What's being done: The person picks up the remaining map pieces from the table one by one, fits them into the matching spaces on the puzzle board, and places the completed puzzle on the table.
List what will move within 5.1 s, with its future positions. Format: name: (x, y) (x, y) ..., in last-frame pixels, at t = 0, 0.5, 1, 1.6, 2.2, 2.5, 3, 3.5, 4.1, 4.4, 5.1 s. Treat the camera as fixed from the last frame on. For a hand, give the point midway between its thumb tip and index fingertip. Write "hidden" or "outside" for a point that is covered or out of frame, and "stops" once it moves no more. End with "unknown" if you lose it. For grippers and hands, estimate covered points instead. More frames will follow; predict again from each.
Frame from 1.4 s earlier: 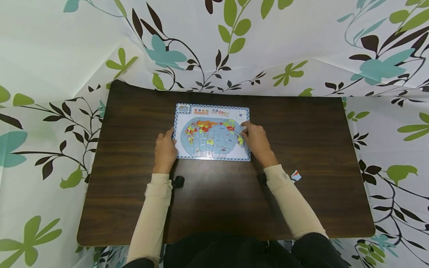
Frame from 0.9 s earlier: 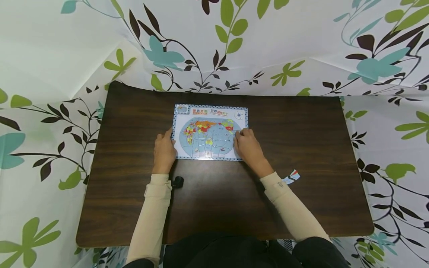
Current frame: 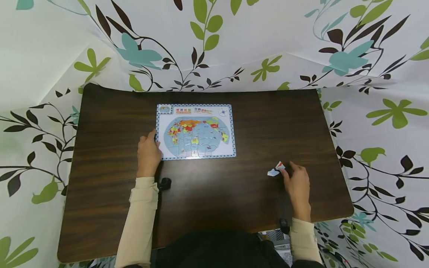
map puzzle piece with red patch: (280, 166) (280, 167) (275, 162) (225, 145) (221, 143) stops
right hand: (287, 165) (283, 170) (280, 163) (229, 143) (222, 144) (220, 146) (222, 143) (250, 140) (270, 175) (269, 178) (276, 179)

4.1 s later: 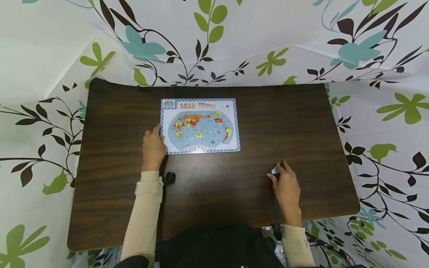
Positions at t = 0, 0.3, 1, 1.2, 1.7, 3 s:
light blue map puzzle piece: (276, 170) (276, 173) (281, 173) (282, 173) (260, 156) (222, 144)
right hand: (274, 171) (273, 174) (280, 175) (281, 175) (263, 157) (217, 145)

